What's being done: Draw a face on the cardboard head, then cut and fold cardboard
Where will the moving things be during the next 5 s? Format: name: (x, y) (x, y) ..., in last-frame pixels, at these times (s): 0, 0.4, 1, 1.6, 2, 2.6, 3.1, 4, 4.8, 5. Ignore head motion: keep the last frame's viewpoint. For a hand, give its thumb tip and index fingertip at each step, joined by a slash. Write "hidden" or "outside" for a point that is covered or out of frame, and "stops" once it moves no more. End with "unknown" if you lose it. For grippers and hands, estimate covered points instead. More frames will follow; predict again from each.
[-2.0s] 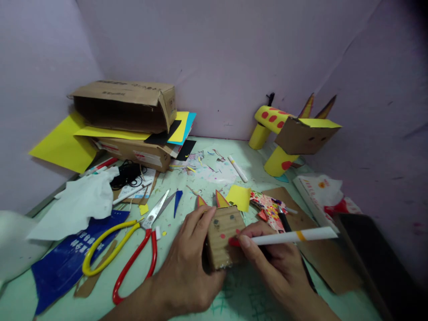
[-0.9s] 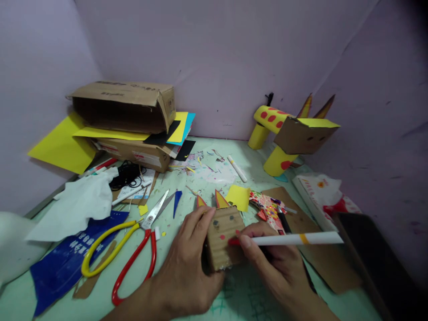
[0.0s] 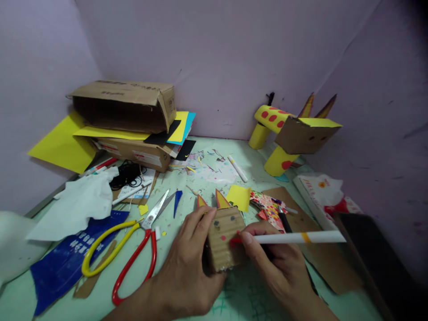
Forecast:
cardboard animal head with yellow ears: (226, 237) (226, 237) (226, 237) (226, 238) (226, 238) (225, 238) (229, 237) (222, 233) (218, 229) (219, 230)
white marker with red tip: (289, 238) (289, 239) (287, 239) (288, 238) (287, 240) (288, 237) (333, 241) (256, 265) (250, 265) (250, 265)
black pen: (286, 223) (286, 223) (286, 223) (286, 223) (286, 223) (286, 223) (286, 223) (286, 223) (299, 257) (294, 252)
left hand: (215, 262)/(216, 211) (215, 261)/(217, 211) (214, 263)/(217, 212) (214, 261)/(217, 211) (214, 262)/(216, 211) (216, 261)/(216, 211) (217, 260)/(216, 210) (212, 251)/(209, 207) (207, 243)/(202, 204) (207, 244)/(202, 205)
right hand: (243, 236)/(240, 246) (242, 238)/(240, 247) (242, 238)/(239, 249) (245, 236)/(241, 246) (243, 238)/(240, 250) (246, 235)/(241, 247) (268, 224)/(262, 231) (260, 245)/(240, 236) (296, 228)/(280, 225) (296, 226)/(280, 227)

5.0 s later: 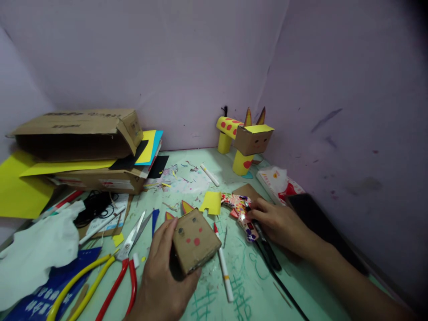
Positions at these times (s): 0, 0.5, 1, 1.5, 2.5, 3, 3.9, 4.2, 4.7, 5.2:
cardboard animal head with yellow ears: (195, 240) (200, 244) (201, 244) (201, 244) (204, 247) stops
black pen: (263, 241) (296, 240) (257, 259) (266, 265) (265, 269) (264, 272) (265, 271) (265, 273) (273, 266) (271, 264)
left hand: (187, 258)/(176, 220) (190, 263)/(181, 223) (191, 259)/(183, 223) (190, 257)/(185, 223) (193, 270)/(189, 225) (193, 273)/(189, 225) (192, 271)/(190, 225) stops
right hand: (260, 217)/(249, 222) (245, 236)/(254, 240) (223, 251)/(218, 246) (218, 256)/(215, 252) (224, 256)/(223, 267) (222, 258)/(221, 268) (221, 258)/(220, 268) (219, 259)/(220, 271) (226, 254)/(226, 266) (223, 252)/(223, 264)

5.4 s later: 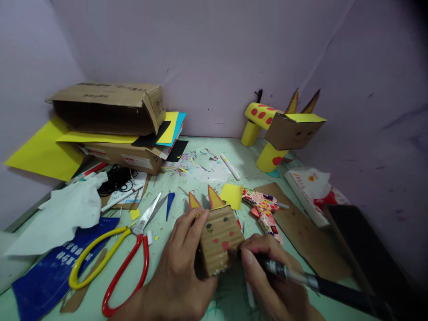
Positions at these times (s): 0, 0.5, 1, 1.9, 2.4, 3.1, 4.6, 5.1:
cardboard animal head with yellow ears: (221, 239) (222, 239) (221, 238) (221, 238) (213, 229) (205, 227) (220, 232) (220, 232)
white marker with red tip: (249, 292) (249, 292) (249, 292) (249, 292) (249, 292) (249, 292) (273, 239) (243, 262)
black pen: (304, 278) (309, 273) (320, 275) (315, 269) (356, 256) (297, 239) (298, 228) (298, 228)
small white marker cap: (150, 238) (150, 238) (150, 238) (150, 238) (150, 238) (150, 238) hidden (175, 219)
left hand: (204, 260)/(208, 214) (205, 258)/(208, 213) (208, 255)/(208, 213) (207, 256)/(208, 213) (202, 248)/(197, 203) (195, 245)/(182, 204) (147, 222)/(140, 239) (179, 211)/(173, 226)
right hand: (245, 252)/(243, 264) (247, 249)/(245, 262) (249, 248)/(246, 260) (245, 249)/(244, 261) (277, 214)/(269, 203) (291, 225)/(267, 210) (263, 231)/(262, 227) (243, 268)/(234, 268)

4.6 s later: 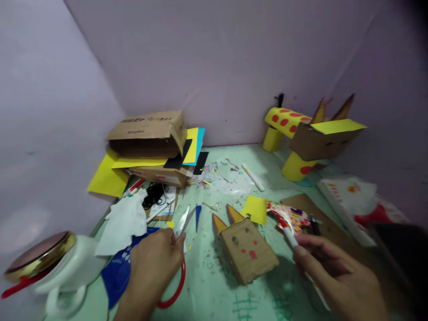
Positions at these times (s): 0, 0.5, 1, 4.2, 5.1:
cardboard animal head with yellow ears: (247, 251) (247, 251) (247, 251) (247, 251) (247, 259)
white marker with red tip: (302, 260) (272, 281) (257, 285) (257, 177) (257, 177)
black pen: (315, 226) (315, 226) (315, 226) (262, 172) (264, 175)
small white marker cap: hidden (206, 237) (219, 247) hidden hidden
left hand: (183, 234)/(178, 248) (209, 229)/(205, 240) (220, 239)/(216, 247) (228, 263)/(213, 230) (230, 271)/(221, 236)
right hand: (293, 249)/(291, 243) (272, 285)/(264, 284) (265, 292)/(254, 286) (268, 180)/(273, 177) (296, 296)/(262, 231)

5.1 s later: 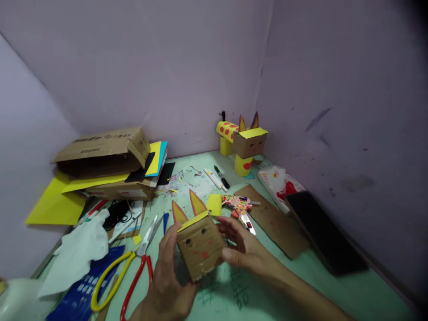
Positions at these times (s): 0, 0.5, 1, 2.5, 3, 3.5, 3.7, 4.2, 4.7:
cardboard animal head with yellow ears: (201, 246) (272, 197) (260, 203) hidden hidden (309, 200) (226, 228) (203, 240) (205, 241)
left hand: (193, 263)/(176, 230) (137, 231)/(121, 216) (153, 262)/(158, 267) (251, 180)/(246, 176) (274, 204)/(267, 201) (233, 182)/(234, 184) (200, 225)/(196, 206) (203, 259)/(191, 221) (192, 244)/(195, 225)
right hand: (225, 256)/(215, 220) (273, 203)/(274, 186) (261, 211)/(262, 194) unknown

